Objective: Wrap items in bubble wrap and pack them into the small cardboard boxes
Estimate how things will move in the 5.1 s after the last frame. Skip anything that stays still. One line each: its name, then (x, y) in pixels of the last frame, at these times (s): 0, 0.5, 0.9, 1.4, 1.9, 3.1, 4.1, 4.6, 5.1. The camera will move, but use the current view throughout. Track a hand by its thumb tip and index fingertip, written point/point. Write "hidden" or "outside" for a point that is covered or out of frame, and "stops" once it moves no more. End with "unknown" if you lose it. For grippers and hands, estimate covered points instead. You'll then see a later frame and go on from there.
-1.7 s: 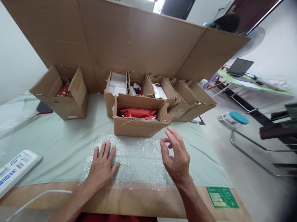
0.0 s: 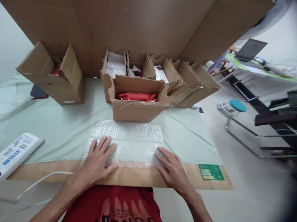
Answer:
larger bubble wrap sheet: (126, 144) (133, 143) (135, 140) (133, 139) (127, 150) (107, 137) (104, 140) (107, 138) (106, 143)
left hand: (113, 162)/(116, 145) (96, 150)/(103, 145) (100, 136)/(101, 130) (100, 135)/(96, 126) (97, 122)/(98, 114) (111, 161)/(115, 153) (98, 151)/(99, 145) (99, 141)/(101, 138) (107, 148)/(111, 141)
right hand: (159, 165)/(154, 155) (171, 146)/(169, 150) (162, 142)/(164, 136) (159, 137)/(162, 130) (147, 163)/(145, 155) (119, 141)/(115, 136) (115, 155)/(110, 151) (112, 147)/(109, 138) (113, 149)/(111, 142)

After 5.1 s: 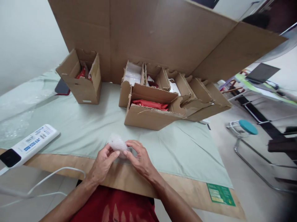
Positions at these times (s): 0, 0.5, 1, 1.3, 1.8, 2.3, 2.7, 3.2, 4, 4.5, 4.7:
cardboard box with red snack bags: (151, 109) (151, 109) (154, 108) (155, 110) (155, 106) (155, 114) (140, 108) (121, 123) (100, 106) (110, 81) (110, 80)
larger bubble wrap sheet: (118, 145) (155, 154) (166, 95) (137, 108) (138, 104) (138, 110) (116, 111) (103, 134) (104, 119) hidden hidden
left hand: (119, 150)/(122, 144) (141, 144)/(144, 127) (131, 117)/(138, 116) (130, 117)/(137, 116) (132, 113)/(125, 96) unknown
right hand: (124, 151)/(123, 144) (154, 155)/(155, 150) (171, 100)/(168, 93) (140, 105)/(135, 108) (189, 100)/(186, 95) (175, 127)/(178, 117) (171, 130)/(172, 118) (149, 125)/(147, 115) (120, 107)/(117, 101) (124, 110)/(119, 111) (124, 111)/(119, 112)

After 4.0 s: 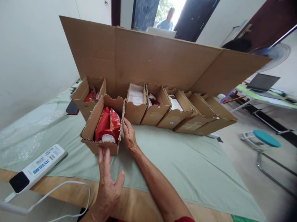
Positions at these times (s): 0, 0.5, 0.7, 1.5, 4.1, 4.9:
cardboard box with red snack bags: (105, 126) (115, 102) (112, 102) stops
cardboard box with red and pink snack packets: (89, 96) (89, 96) (89, 96) (88, 103) (144, 128) (144, 128)
smaller bubble wrap sheet: hidden hidden hidden hidden (54, 123) (150, 167)
left hand: (120, 168)/(107, 149) (124, 127)/(118, 113) (125, 142)/(122, 129) (117, 176)/(122, 168) (119, 175)/(125, 167) (115, 152)/(107, 138)
right hand: (123, 125)/(120, 119) (127, 128)/(123, 129) (127, 128)/(123, 129) (92, 111)/(88, 113) (68, 123)/(68, 124) (167, 161)/(167, 149)

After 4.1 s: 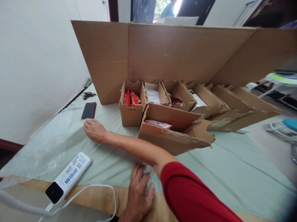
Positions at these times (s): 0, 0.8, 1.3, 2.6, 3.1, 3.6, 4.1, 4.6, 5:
smaller bubble wrap sheet: (74, 133) (179, 174) (179, 174) (194, 198) (176, 186) (168, 185) stops
left hand: (148, 185)/(153, 176) (143, 161)/(132, 146) unknown
right hand: (89, 132)/(88, 133) (202, 168)/(198, 153) (183, 146)/(180, 136) (206, 171)/(199, 171) (193, 180)/(186, 168) (196, 192)/(193, 176) (166, 178)/(164, 163) (187, 180)/(183, 165) (162, 177)/(158, 161)

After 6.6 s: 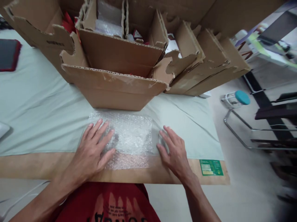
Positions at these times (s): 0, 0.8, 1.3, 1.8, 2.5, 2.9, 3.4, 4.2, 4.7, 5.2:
smaller bubble wrap sheet: (122, 139) (122, 139) (122, 139) (120, 134) (122, 135) (121, 134) (120, 124) (116, 147) (113, 136) (114, 133)
left hand: (112, 147)/(116, 132) (102, 170)/(108, 148) (91, 161)/(103, 149) (88, 146)/(93, 139) (91, 136)/(91, 134) (92, 136)/(89, 137) (89, 123)/(86, 113) (106, 170)/(121, 159) (103, 152)/(106, 146) (100, 142)/(100, 129)
right hand: (160, 143)/(157, 132) (156, 161)/(144, 155) (159, 146)/(153, 146) (151, 146)/(148, 148) (150, 139)/(153, 134) (148, 134)/(151, 133) (146, 125)/(149, 117) (131, 175)/(127, 162) (120, 151)/(122, 130) (121, 149)/(122, 132)

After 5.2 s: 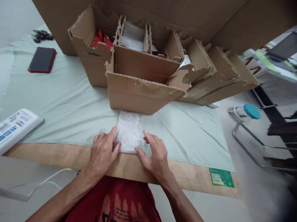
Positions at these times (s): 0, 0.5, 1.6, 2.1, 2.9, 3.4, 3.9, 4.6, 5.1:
cardboard box with red and pink snack packets: (142, 81) (142, 81) (142, 81) (142, 81) (144, 84) (144, 81) (138, 90) (128, 102) (139, 112)
smaller bubble wrap sheet: (129, 133) (125, 135) (130, 143) (171, 132) (169, 52) (155, 84) (158, 83) (155, 101) (159, 108)
left hand: (116, 140)/(118, 127) (117, 154)/(124, 150) (129, 146)/(127, 128) (141, 122)/(148, 88) (116, 101)/(124, 97) (116, 99)/(125, 95) unknown
right hand: (136, 147)/(138, 132) (136, 148)/(129, 147) (136, 152)/(138, 129) (179, 135)/(176, 135) (180, 50)/(176, 59) (160, 81)/(160, 86) (174, 107)/(179, 85) (160, 129)/(164, 106) (163, 141)/(169, 116)

